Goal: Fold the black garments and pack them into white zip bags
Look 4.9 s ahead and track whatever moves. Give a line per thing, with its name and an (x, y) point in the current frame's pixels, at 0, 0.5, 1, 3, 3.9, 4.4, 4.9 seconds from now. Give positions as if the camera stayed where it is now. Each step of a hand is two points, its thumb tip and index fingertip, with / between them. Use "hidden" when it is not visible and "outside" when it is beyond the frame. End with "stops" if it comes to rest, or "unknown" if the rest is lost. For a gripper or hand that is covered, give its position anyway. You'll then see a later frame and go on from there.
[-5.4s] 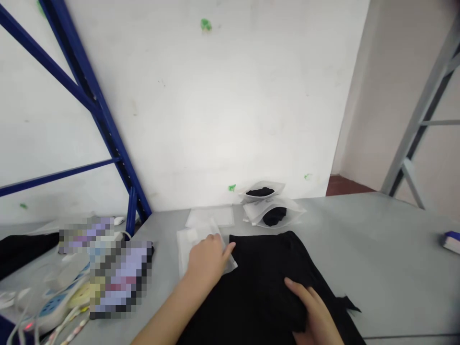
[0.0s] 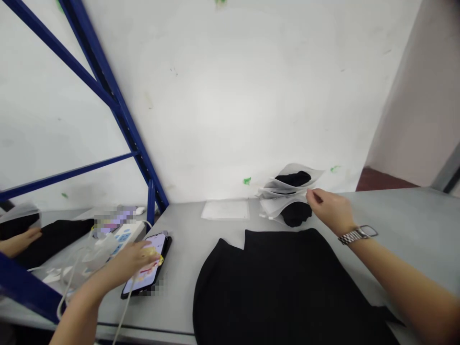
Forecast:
black garment: (280, 292) (280, 292) (280, 292) (276, 294) (273, 282) (269, 285) (228, 286)

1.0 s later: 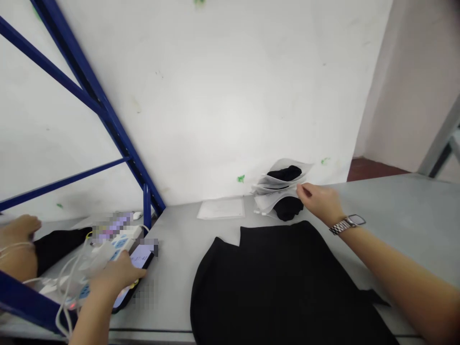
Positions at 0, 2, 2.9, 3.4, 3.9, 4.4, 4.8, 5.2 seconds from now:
black garment: (279, 286) (273, 287) (269, 276) (266, 279) (226, 284) (246, 273) (258, 275) (291, 278)
left hand: (140, 266)/(129, 260) (200, 285)/(203, 283) (223, 275)/(224, 266) (203, 273)/(204, 263) (253, 293)/(235, 263) (220, 270)/(213, 251) (252, 292)/(251, 271) (253, 250)/(247, 258)

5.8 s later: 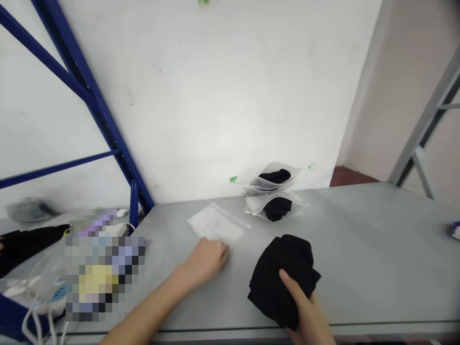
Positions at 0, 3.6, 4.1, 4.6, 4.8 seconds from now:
black garment: (282, 278) hidden hidden (297, 308) (293, 301)
flat white zip bag: (217, 226) (241, 307) (238, 292) (235, 279) (214, 226)
left hand: (231, 254)/(227, 256) (207, 271)/(212, 285) unknown

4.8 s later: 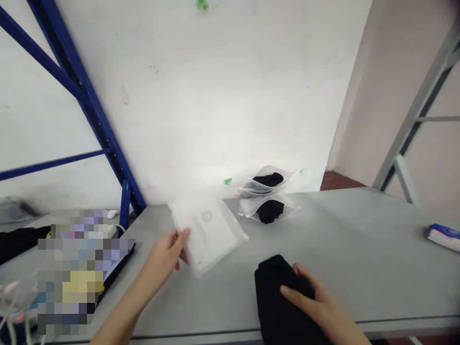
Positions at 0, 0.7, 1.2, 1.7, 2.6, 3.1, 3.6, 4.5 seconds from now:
black garment: (284, 305) (284, 292) (255, 297) (265, 290) (272, 294) (278, 296) (230, 242) (272, 235)
flat white zip bag: (207, 230) (217, 210) (208, 212) stops
left hand: (191, 234)/(187, 254) (215, 226)/(210, 214) (220, 274)/(222, 254) unknown
right hand: (283, 290)/(286, 288) (287, 267)/(289, 262) (285, 275)/(266, 269) (264, 263)/(263, 265) (297, 244)/(300, 258) (297, 229)/(297, 244) (289, 154)/(264, 150) (349, 163)/(325, 164)

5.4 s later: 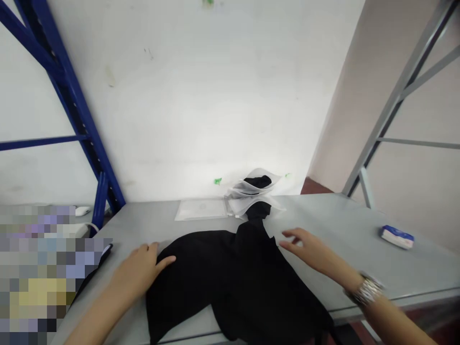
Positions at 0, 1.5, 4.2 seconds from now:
black garment: (258, 210) (258, 210) (286, 223)
right hand: (283, 241)/(282, 237) (252, 256)/(249, 237) (286, 194)/(280, 197)

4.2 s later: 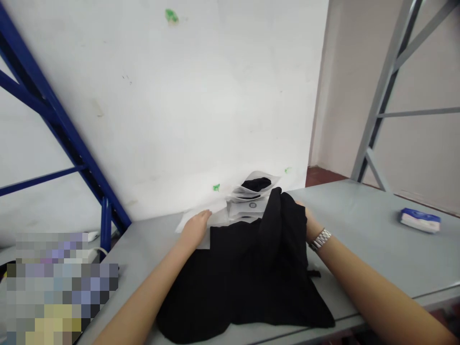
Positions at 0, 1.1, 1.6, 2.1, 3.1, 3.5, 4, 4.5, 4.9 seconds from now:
white zip bag with logo: (256, 183) (256, 183) (256, 183) (256, 183) (256, 183) (256, 183) (249, 183) (230, 234) (254, 232)
black garment: (256, 184) (256, 184) (256, 184) (256, 184) (256, 184) (256, 184) (248, 185) (224, 223) (253, 234)
black garment: (283, 225) (249, 246) (217, 263) (210, 276) (237, 279) (230, 280) (231, 285) stops
left hand: (214, 224)/(214, 215) (213, 273)/(211, 265) (207, 207)/(211, 209) (142, 219)/(151, 231) (204, 296)/(200, 270) (158, 286)/(159, 275) (197, 305)/(201, 283) (198, 217)/(200, 220) (215, 239)/(217, 231)
right hand: (283, 192)/(278, 197) (257, 206)/(256, 209) (266, 271)/(248, 248) (289, 200)/(286, 195) (246, 249)/(249, 248) (233, 209)/(226, 208) (260, 180)/(260, 173) (246, 224)/(240, 233) (257, 213)/(274, 221)

